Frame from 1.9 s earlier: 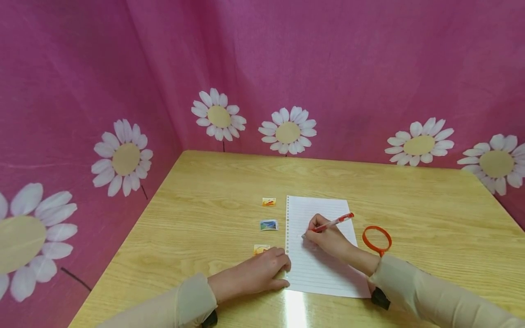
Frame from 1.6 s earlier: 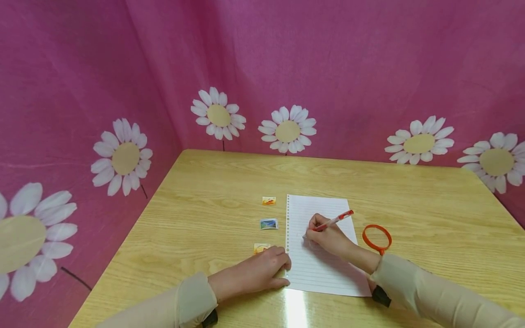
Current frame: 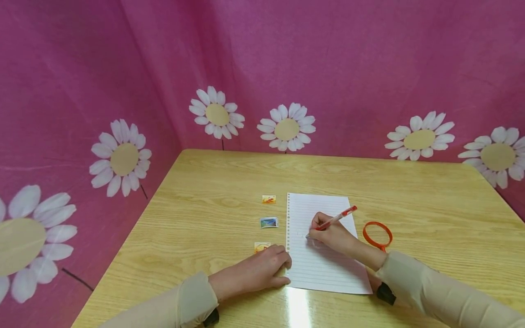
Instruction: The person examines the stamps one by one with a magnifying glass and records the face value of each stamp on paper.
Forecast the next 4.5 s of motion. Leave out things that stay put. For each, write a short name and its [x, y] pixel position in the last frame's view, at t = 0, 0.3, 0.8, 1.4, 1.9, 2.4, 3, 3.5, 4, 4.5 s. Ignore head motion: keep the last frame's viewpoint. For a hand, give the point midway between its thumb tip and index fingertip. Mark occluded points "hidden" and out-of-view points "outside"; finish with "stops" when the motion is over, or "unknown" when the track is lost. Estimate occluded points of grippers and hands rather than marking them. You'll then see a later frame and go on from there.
red pen: [333, 220] [333, 221] [333, 220] [333, 222] [336, 221] [338, 221] [340, 223] [348, 223] [359, 224] [372, 225]
right hand: [313, 230] [314, 229] [314, 230] [313, 230] [314, 229] [315, 227] [316, 229] [322, 228] [331, 228] [342, 226]

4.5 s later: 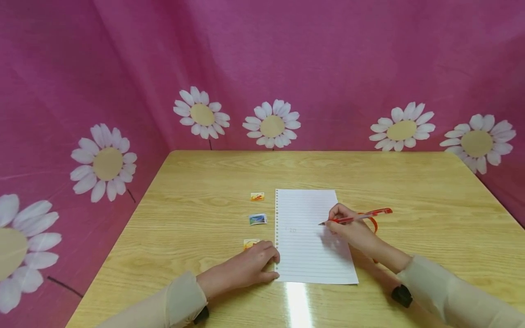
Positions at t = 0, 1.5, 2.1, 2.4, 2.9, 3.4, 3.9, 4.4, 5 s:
red pen: [356, 217] [389, 219] [404, 221] [410, 221] [419, 222] [426, 224] [433, 225] stops
right hand: [328, 219] [354, 217] [366, 219] [371, 219] [378, 219] [386, 219] [393, 218] stops

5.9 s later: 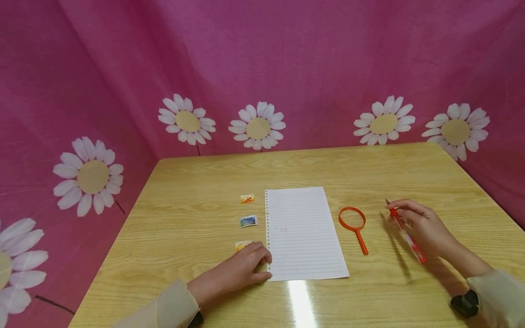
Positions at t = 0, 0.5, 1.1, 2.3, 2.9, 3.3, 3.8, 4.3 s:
red pen: [405, 232] [397, 235] [386, 240] [375, 237] stops
left hand: [273, 265] [273, 265] [273, 265] [252, 241] [239, 229] [242, 223] [249, 220] [250, 220]
right hand: [387, 206] [378, 208] [370, 213] [361, 215] [354, 226] [354, 227] [357, 234] [358, 237]

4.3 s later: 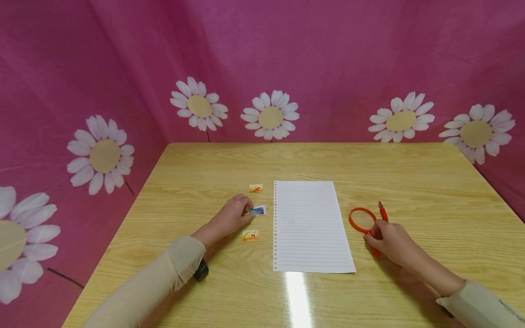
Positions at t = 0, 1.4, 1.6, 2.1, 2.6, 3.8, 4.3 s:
orange-red magnifying glass: [365, 228] [364, 216] [361, 216] [357, 216] [348, 215] [313, 212] [300, 212]
right hand: [367, 235] [371, 223] [370, 223] [365, 222] [358, 219] [323, 214] [310, 214]

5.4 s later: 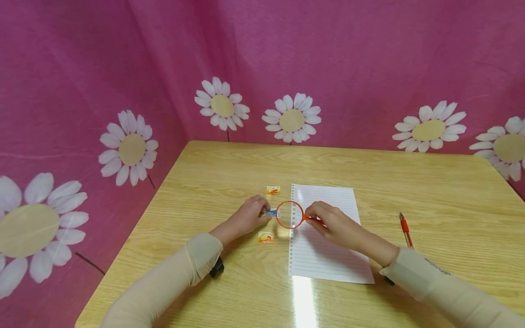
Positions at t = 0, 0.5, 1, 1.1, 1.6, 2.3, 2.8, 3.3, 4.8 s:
orange-red magnifying glass: [296, 216] [292, 215] [292, 216] [292, 216] [292, 216] [294, 216] [299, 216] [306, 215] [328, 217]

